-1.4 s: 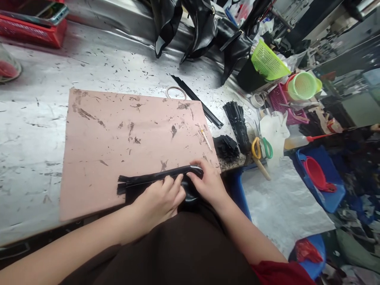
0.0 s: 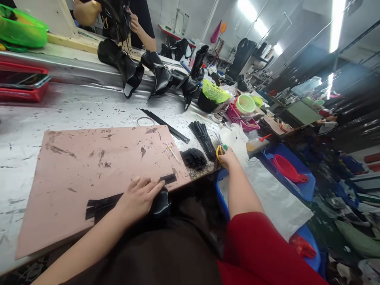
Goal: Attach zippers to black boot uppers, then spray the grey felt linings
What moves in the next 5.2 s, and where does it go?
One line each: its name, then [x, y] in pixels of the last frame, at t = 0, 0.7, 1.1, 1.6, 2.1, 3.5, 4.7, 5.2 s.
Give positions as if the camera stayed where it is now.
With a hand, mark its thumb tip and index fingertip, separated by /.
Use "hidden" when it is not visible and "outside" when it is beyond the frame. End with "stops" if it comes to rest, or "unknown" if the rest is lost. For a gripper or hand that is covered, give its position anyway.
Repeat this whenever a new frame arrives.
black leather boot upper: [145, 206] [146, 212] [145, 211] [145, 212] [145, 210] [145, 214] [142, 231] [133, 237]
black zipper: [122, 199] [122, 200] [121, 200] [120, 201] [116, 201] [116, 203] [100, 228] [89, 242]
yellow and green scissors: [221, 150] [194, 224] [189, 221] [181, 211] [204, 176] [228, 148] stops
left hand: [149, 190]/[163, 182] [152, 193]/[162, 184] [150, 192]/[160, 185] [149, 192]/[160, 186] [149, 192]/[161, 186] [153, 192]/[155, 186] [155, 201]/[158, 199] [150, 209]/[150, 206]
right hand: [222, 156]/[228, 145] [183, 224]/[178, 216] [178, 216]/[176, 216] [168, 205]/[168, 203] [198, 175]/[204, 166] [202, 160]/[197, 153] [160, 198]/[155, 203] [191, 190]/[191, 193]

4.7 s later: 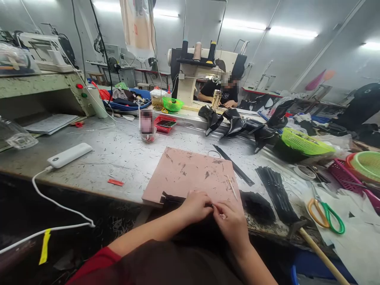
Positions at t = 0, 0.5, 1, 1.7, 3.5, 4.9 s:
black leather boot upper: [196, 222] [191, 220] [201, 226] [199, 225] [195, 175] [197, 186]
left hand: [211, 208]/[213, 209] [207, 209]/[207, 208] [208, 208]/[209, 209] [207, 209]/[210, 209] [179, 194]/[181, 195] [171, 206]/[172, 202]
right hand: [217, 206]/[211, 207] [247, 213]/[247, 218] [213, 205]/[205, 201] [213, 204]/[207, 203] [214, 192]/[212, 194] [179, 184]/[182, 190]

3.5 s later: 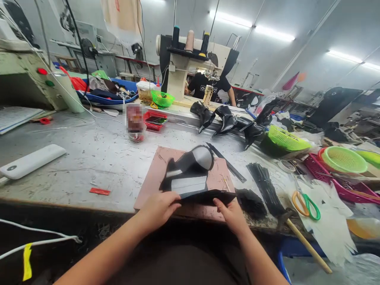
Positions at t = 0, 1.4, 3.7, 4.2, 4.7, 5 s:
black leather boot upper: [193, 178] [195, 189] [194, 190] [197, 189] [193, 186] [194, 186]
left hand: [177, 201]/[180, 201] [169, 214]/[170, 210] [180, 220]/[185, 203] [185, 223]/[188, 203] [190, 215]/[195, 199] [195, 220]/[195, 199]
right hand: [215, 196]/[212, 197] [176, 189]/[180, 195] [184, 190]/[182, 190] unknown

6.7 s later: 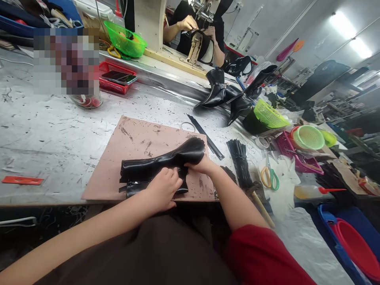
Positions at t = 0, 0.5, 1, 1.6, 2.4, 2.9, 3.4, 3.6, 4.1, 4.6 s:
black leather boot upper: [165, 164] [164, 166] [165, 167] [167, 168] [167, 166] [167, 166] [167, 166] [167, 167] [166, 165] [167, 200]
thin white marking pen: hidden [206, 166] [161, 181] [158, 182] [162, 179] [162, 180] [162, 180] [163, 183] [209, 164] hidden
left hand: [176, 203]/[177, 180] [168, 206]/[171, 184] [152, 217]/[157, 196] [149, 221]/[157, 197] [149, 220]/[157, 197] [149, 220]/[156, 197] [149, 220]/[157, 197] [149, 220]/[156, 198] [170, 190]/[170, 185] [198, 173]/[191, 172]
right hand: [185, 165]/[186, 150] [207, 170]/[209, 167] [158, 177]/[158, 182] [152, 180]/[155, 185] [157, 176]/[160, 183] [156, 177]/[160, 185] [156, 178]/[160, 185] [165, 179]/[167, 189] [192, 171]/[192, 166] [205, 177]/[200, 180]

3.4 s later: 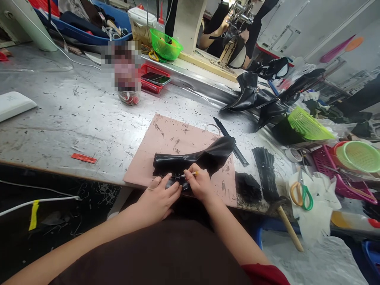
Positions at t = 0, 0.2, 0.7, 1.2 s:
black leather boot upper: [193, 162] [193, 162] [194, 161] [202, 191]
thin white marking pen: [190, 173] [193, 176] [235, 166] hidden
left hand: [173, 208]/[181, 189] [173, 207]/[181, 189] [196, 184]/[196, 179] [233, 171]/[224, 169]
right hand: [185, 170]/[187, 178] [196, 173]/[196, 182] [217, 170]/[217, 166] [240, 177]/[232, 179]

